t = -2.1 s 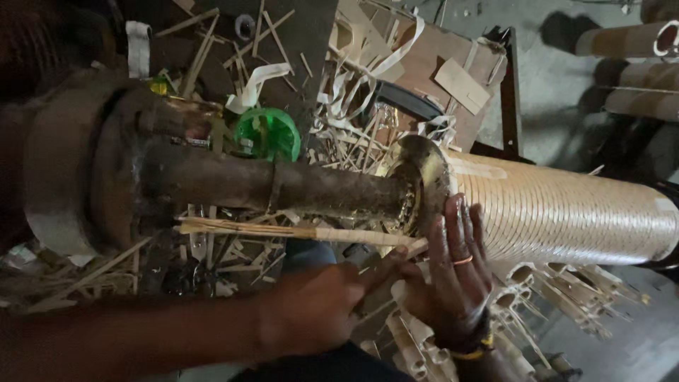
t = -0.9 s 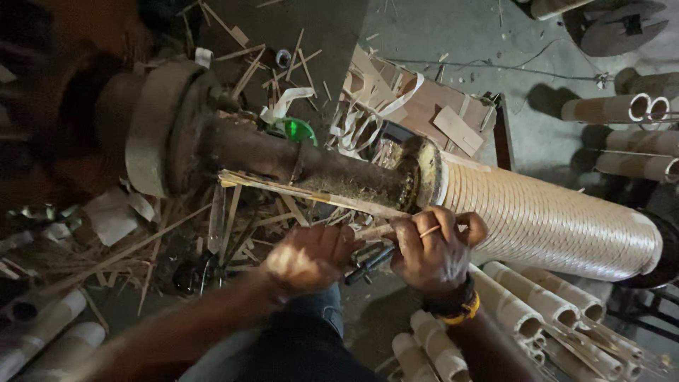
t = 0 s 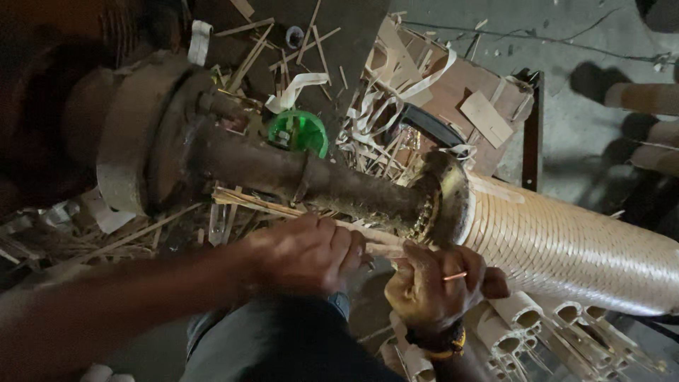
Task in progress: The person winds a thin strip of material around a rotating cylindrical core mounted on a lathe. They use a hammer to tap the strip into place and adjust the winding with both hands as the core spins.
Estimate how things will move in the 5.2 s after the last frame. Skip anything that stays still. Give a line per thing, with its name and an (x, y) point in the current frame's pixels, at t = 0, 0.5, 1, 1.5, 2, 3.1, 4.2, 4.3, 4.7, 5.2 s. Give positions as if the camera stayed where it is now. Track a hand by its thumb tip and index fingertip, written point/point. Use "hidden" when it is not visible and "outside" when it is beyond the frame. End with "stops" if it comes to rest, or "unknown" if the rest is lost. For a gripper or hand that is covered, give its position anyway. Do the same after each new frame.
metal hammer: hidden hidden (357, 264) (357, 264) (357, 264) (357, 264) (350, 258) (352, 263) (452, 327) (490, 305)
paper-wrapped winding strip end: (371, 247) (373, 230) (366, 229) (368, 232) (374, 236) (361, 239) (367, 246) (364, 239) (371, 247) (379, 236)
left hand: (353, 250)/(352, 224) (350, 234)/(353, 214) (336, 214)/(332, 208) (346, 223)/(336, 210) (341, 230)/(333, 209) (342, 250)/(328, 225) (353, 261)/(344, 233) (344, 256)/(344, 226) (350, 260)/(351, 233) (342, 245)/(350, 226)
right hand: (410, 253)/(410, 247) (401, 237)/(409, 237) (429, 304)/(457, 302) (422, 266)/(447, 258) (434, 268)/(438, 276) (386, 263)/(395, 262) (339, 256)/(341, 244) (333, 266)/(337, 246) (451, 341)/(446, 326) (483, 337)/(480, 324)

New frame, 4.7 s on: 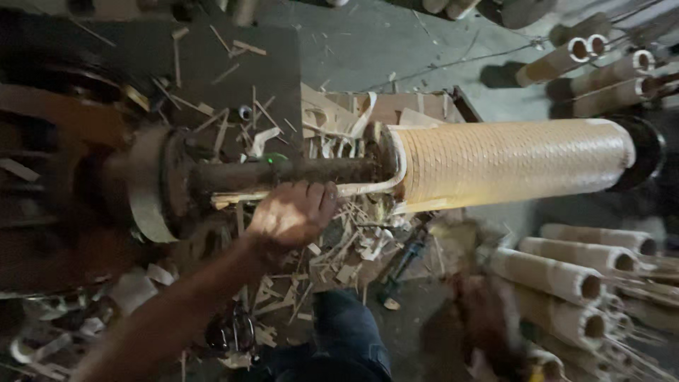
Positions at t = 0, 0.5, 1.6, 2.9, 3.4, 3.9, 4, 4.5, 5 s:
metal hammer: (467, 260) (452, 179) (558, 181) (409, 283) (358, 277) (338, 272) (340, 277) stops
paper-wrapped winding strip end: (348, 190) (355, 190) (360, 191) (344, 190) (337, 197) (337, 194) (337, 192) (341, 193) (333, 175)
left hand: (337, 208)/(328, 186) (331, 210)/(332, 195) (333, 203)/(330, 189) (324, 187)/(315, 178) (326, 215)/(304, 185) (322, 207)/(317, 181) (316, 206)/(314, 179) (324, 199)/(313, 187) (306, 186)/(300, 174)
right hand: (474, 271)/(464, 265) (458, 208)/(456, 207) (532, 198)/(508, 204) (403, 299)/(407, 290) (354, 274)/(354, 264) (330, 269)/(331, 263) (319, 275)/(328, 264) (286, 340)/(291, 329) (390, 264)/(394, 263)

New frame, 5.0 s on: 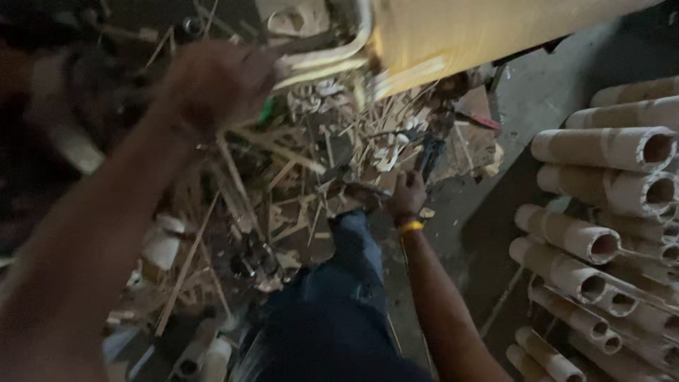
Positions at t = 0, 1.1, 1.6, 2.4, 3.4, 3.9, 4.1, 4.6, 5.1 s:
metal snips: (395, 135) (451, 158) (454, 174) (342, 121) (339, 92) (355, 98) (359, 106) (334, 100) (397, 135)
paper-wrapped winding strip end: (299, 60) (301, 63) (307, 61) (308, 55) (315, 54) (322, 63) (322, 66) (310, 65) (313, 69)
left hand: (270, 80)/(262, 69) (277, 80)/(269, 63) (273, 75)/(272, 63) (277, 64)/(270, 59) (283, 57)/(275, 72) (282, 67)/(277, 63) (280, 67)/(276, 55) (278, 70)/(287, 51) (280, 75)/(279, 54)
right hand: (399, 160)/(405, 159) (451, 188)/(445, 175) (440, 216)/(428, 198) (373, 194)/(337, 141) (348, 126)/(319, 140) (361, 151)/(365, 167) (352, 164)/(351, 171) (351, 187)/(353, 190) (361, 151)/(363, 121)

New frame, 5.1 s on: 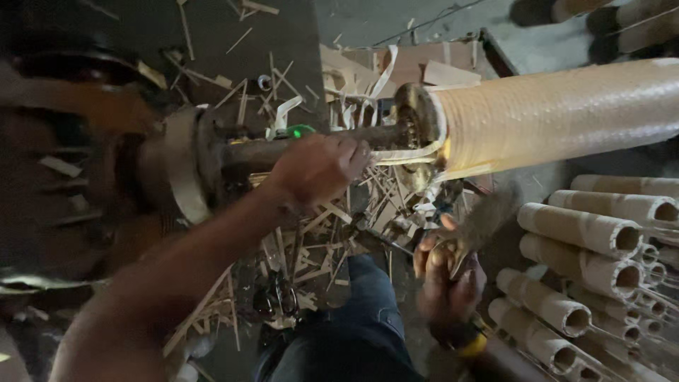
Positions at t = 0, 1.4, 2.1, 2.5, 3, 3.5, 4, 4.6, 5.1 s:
metal snips: (467, 239) (412, 242) (419, 230) (404, 195) (393, 179) stops
left hand: (358, 157)/(360, 140) (344, 156)/(342, 141) (329, 190)/(313, 147) (320, 308)/(305, 293) (322, 349)/(313, 332) (317, 350)/(309, 334) (335, 324)/(352, 310) (356, 289)/(354, 285) (354, 294)/(350, 291)
right hand: (433, 244)/(433, 216) (406, 272)/(405, 292) (414, 252)/(423, 251) (401, 218)/(418, 194) (414, 304)/(425, 288) (409, 359)/(415, 344) (407, 370)/(410, 364) outside outside

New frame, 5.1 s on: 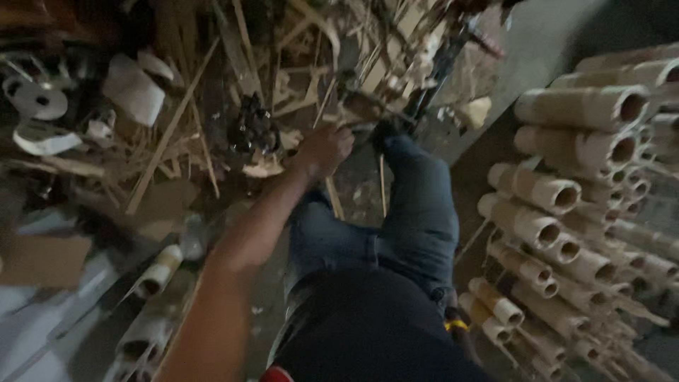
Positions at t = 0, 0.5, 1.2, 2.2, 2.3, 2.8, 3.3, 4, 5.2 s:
white cloth tape roll: (38, 101) (38, 101) outside (522, 81) (504, 97) (582, 118) (539, 174) outside outside
left hand: (342, 151)/(338, 149) (139, 96)/(70, 100) (39, 117)/outside (577, 94)/(537, 86) (582, 108)/(547, 99) (641, 168)/(599, 128) (618, 163)/(579, 137) outside outside
right hand: (419, 298)/(418, 286) (417, 188)/(416, 171) (457, 86)/(456, 62) (531, 74)/(522, 65) (524, 75)/(522, 73) (582, 163)/(537, 129) (592, 71)/(602, 39) outside outside

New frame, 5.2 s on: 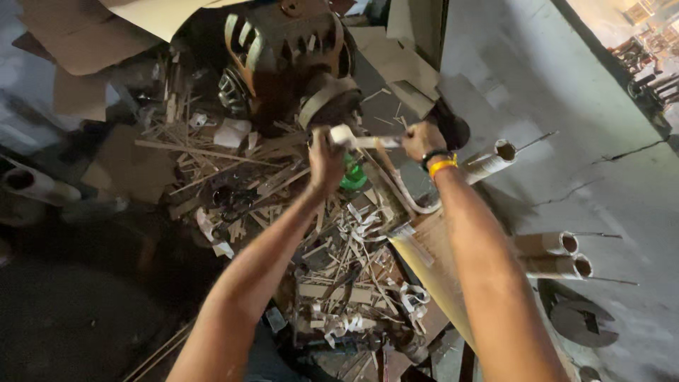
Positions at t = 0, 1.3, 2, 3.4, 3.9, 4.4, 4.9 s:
white cloth tape roll: (341, 135) (395, 256) (398, 273) (398, 121) (354, 131) (377, 218) (382, 248)
left hand: (357, 142)/(341, 126) (401, 265)/(386, 260) (404, 285)/(392, 266) (407, 136)/(403, 113) (370, 135)/(361, 121) (383, 221)/(384, 216) (392, 245)/(387, 243)
right hand: (390, 135)/(398, 131) (408, 278)/(410, 283) (409, 283)/(412, 288) (440, 199)/(436, 196) (438, 201)/(434, 199) (434, 205)/(434, 204) (430, 205)/(429, 205)

